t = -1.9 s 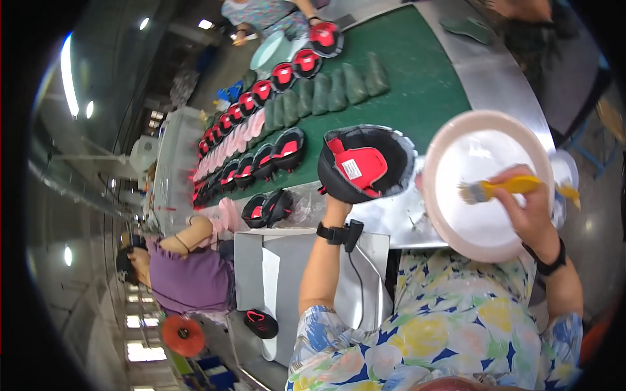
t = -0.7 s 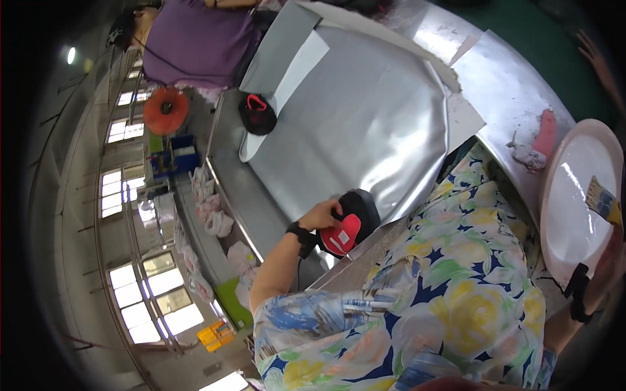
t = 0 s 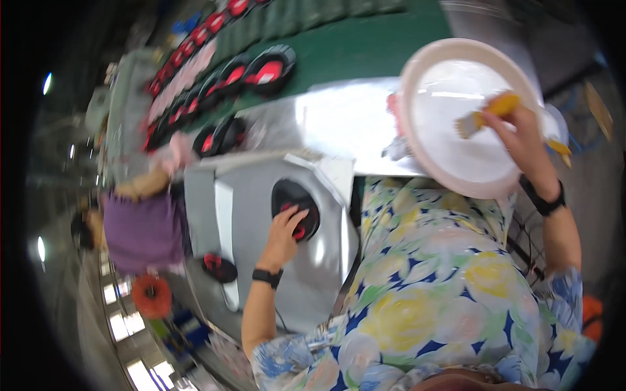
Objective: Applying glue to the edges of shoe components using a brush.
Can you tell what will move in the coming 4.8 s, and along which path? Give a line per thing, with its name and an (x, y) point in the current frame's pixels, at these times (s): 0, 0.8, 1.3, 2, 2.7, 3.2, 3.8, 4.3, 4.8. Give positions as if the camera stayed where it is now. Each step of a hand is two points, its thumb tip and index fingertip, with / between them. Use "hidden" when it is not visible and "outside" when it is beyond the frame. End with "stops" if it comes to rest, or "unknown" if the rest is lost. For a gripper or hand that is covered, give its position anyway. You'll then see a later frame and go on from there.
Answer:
yellow-handled glue brush: (487, 114) (507, 69) (490, 95) (466, 90) (498, 105) (530, 123) (513, 89) (530, 108) (463, 139)
black shoe upper with red lining: (295, 209) (404, 98) (426, 53) (403, 156) (383, 130) (326, 56) (291, 54) stops
black shoe upper with red lining: (219, 268) (219, 268) (219, 268) (219, 268) (219, 268) (219, 268) (219, 268) (232, 245) (296, 192)
left hand: (290, 231)/(304, 211) (349, 77)/(342, 45) (383, 61)/(364, 28) (379, 135)/(375, 104) (339, 122)/(330, 98) (315, 66)/(301, 52) (211, 181)/(197, 180) (237, 249)/(230, 259) (290, 196)/(291, 180)
right hand: (486, 118)/(487, 109) (501, 77)/(508, 73) (495, 80)/(489, 87) (465, 115)/(474, 101) (487, 119)/(493, 104) (534, 120)/(535, 114) (529, 82)/(524, 79) (529, 98)/(527, 90) (462, 148)/(465, 141)

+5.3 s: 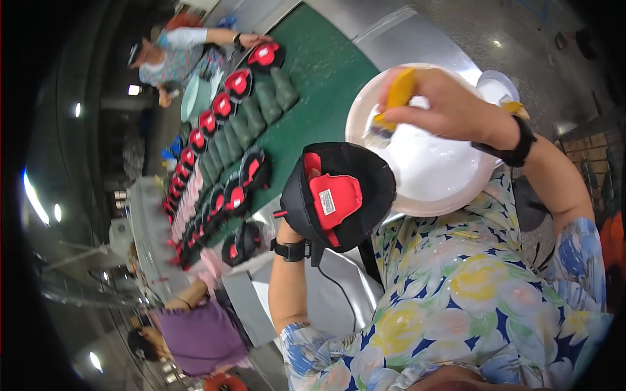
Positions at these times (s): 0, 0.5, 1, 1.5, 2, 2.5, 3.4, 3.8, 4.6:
yellow-handled glue brush: (393, 106) (407, 115) (395, 155) (394, 176) (379, 130) (383, 131) (388, 161) (454, 130) (444, 127)
black shoe upper with red lining: (337, 195) (325, 146) (352, 166) (381, 209) (366, 193) (362, 195) (306, 176) (275, 157) (261, 158)
left hand: (309, 190)/(314, 167) (293, 161)/(296, 141) (305, 156)/(318, 137) (350, 165)/(360, 151) (349, 167)/(362, 154) (314, 173)/(333, 154) (280, 189)/(271, 167) (275, 168)/(261, 163) (361, 224)/(353, 215)
right hand: (393, 115)/(391, 105) (400, 108)/(410, 110) (405, 153)/(385, 143) (390, 192)/(384, 180) (379, 149)/(379, 133) (390, 145)/(390, 132) (388, 172)/(387, 158) (458, 126)/(455, 119) (461, 104)/(452, 109)

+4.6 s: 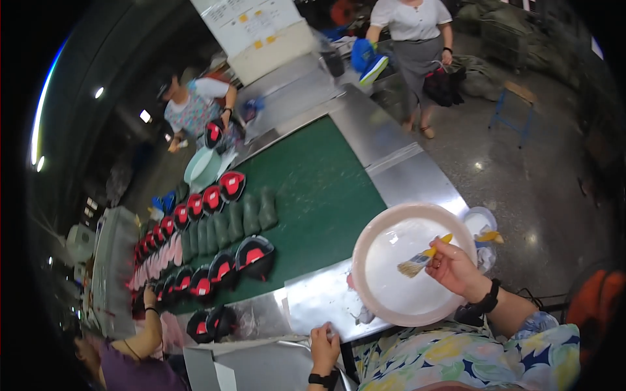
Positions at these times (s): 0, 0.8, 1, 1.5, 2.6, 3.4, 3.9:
yellow-handled glue brush: (425, 256) (438, 268) (442, 267) (447, 268) (408, 282) (422, 223) (410, 250)
blue shoe upper with lime tongue: hidden (350, 161) (350, 161) (329, 198) (314, 291) (362, 265) (354, 253)
left hand: (336, 334)/(329, 325) (332, 323)/(325, 316) (320, 303)/(307, 293) (318, 204)/(312, 194) (301, 291)/(302, 275) (312, 263)/(326, 249) (320, 261)/(319, 246)
right hand: (442, 238)/(434, 242) (449, 253)/(441, 255) (450, 254)/(443, 257) (456, 251)/(449, 252) (411, 289)/(412, 281) (417, 228)/(422, 220) (408, 243)/(407, 244)

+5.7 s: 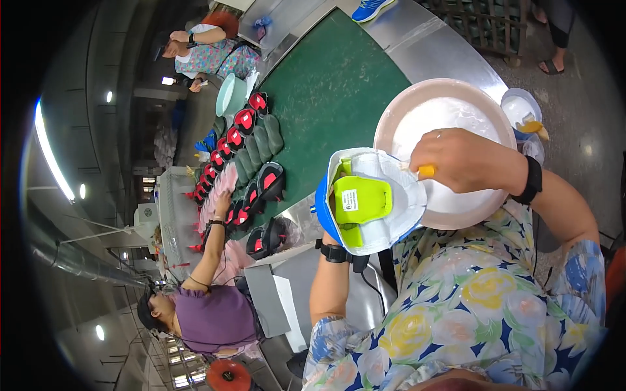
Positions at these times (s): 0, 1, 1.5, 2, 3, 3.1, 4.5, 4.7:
yellow-handled glue brush: (421, 171) (458, 148) (482, 147) (471, 151) (480, 156) (478, 152) (421, 121) (443, 112)
blue shoe upper with lime tongue: (370, 200) (307, 148) (285, 168) stops
black shoe upper with red lining: hidden hidden hidden hidden (339, 269) (340, 274) (375, 186) (370, 171)
left hand: (345, 179)/(357, 169) (310, 172)/(298, 167) (374, 217)/(366, 202) (356, 276)/(346, 259) (349, 269)/(345, 252) (356, 275)/(354, 258) (324, 164)/(311, 147) (342, 161)/(325, 143)
right hand: (421, 174)/(416, 167) (454, 149)/(457, 143) (488, 133)/(482, 136) (477, 135)/(467, 135) (478, 151)/(477, 145) (478, 146)/(477, 140) (419, 140)/(419, 123) (435, 119)/(449, 109)

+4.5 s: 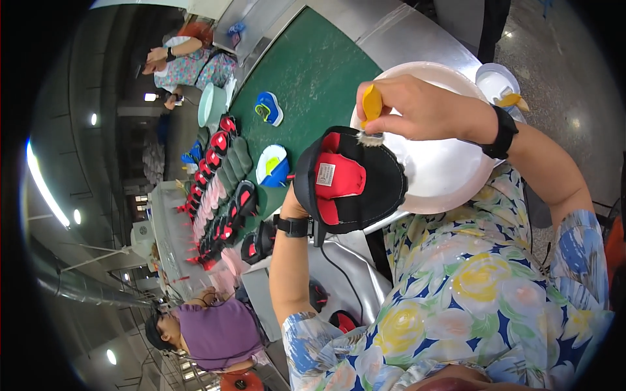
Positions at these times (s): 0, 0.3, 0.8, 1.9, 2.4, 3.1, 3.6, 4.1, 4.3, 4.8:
yellow-handled glue brush: (372, 114) (394, 103) (394, 129) (366, 135) (372, 129) (374, 120) (386, 190) (411, 140) (435, 127) (447, 116)
black shoe upper with red lining: (350, 180) (345, 162) (329, 146) (365, 185) hidden hidden (312, 172) (285, 165) (283, 157) (277, 164)
left hand: (301, 166)/(288, 151) (316, 161)/(299, 146) (325, 158)/(297, 148) (359, 174)/(372, 157) unknown
right hand: (371, 131)/(371, 116) (386, 110)/(400, 100) (385, 126)/(397, 127) (365, 149)/(369, 132) (373, 147)/(373, 137) (372, 143)/(376, 127) (385, 197)/(386, 179) (413, 148)/(409, 136) (438, 133)/(435, 122) (450, 115)/(445, 109)

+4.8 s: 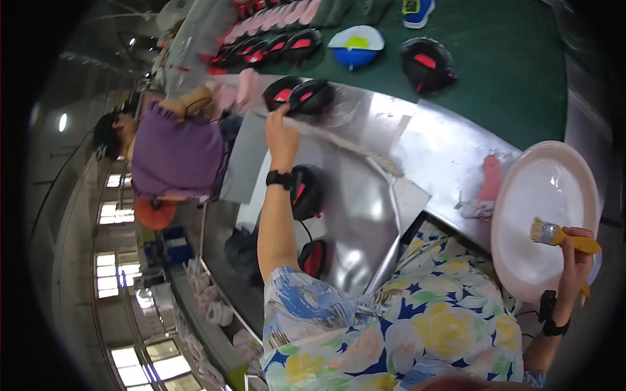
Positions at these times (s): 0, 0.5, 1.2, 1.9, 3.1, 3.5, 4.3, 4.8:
yellow-handled glue brush: (564, 238) (551, 231) (545, 216) (578, 213) (568, 225) (546, 262) (565, 220) (572, 224)
black shoe upper with red lining: (305, 193) (310, 208) (373, 213) (476, 190) (487, 147) (513, 266) (531, 236) (506, 230)
left hand: (289, 129)/(286, 109) (327, 209)/(319, 191) (336, 219)/(341, 192) (434, 144)/(441, 111) (455, 115)/(464, 103) (493, 200)/(504, 198) (498, 189)/(509, 184) (465, 169)/(475, 151)
right hand: (566, 241)/(568, 233) (551, 231)/(554, 226) (540, 216)/(542, 211) (571, 217)/(575, 211) (568, 231)/(570, 222) (536, 261)/(552, 258) (552, 233)/(563, 224) (562, 234)/(568, 231)

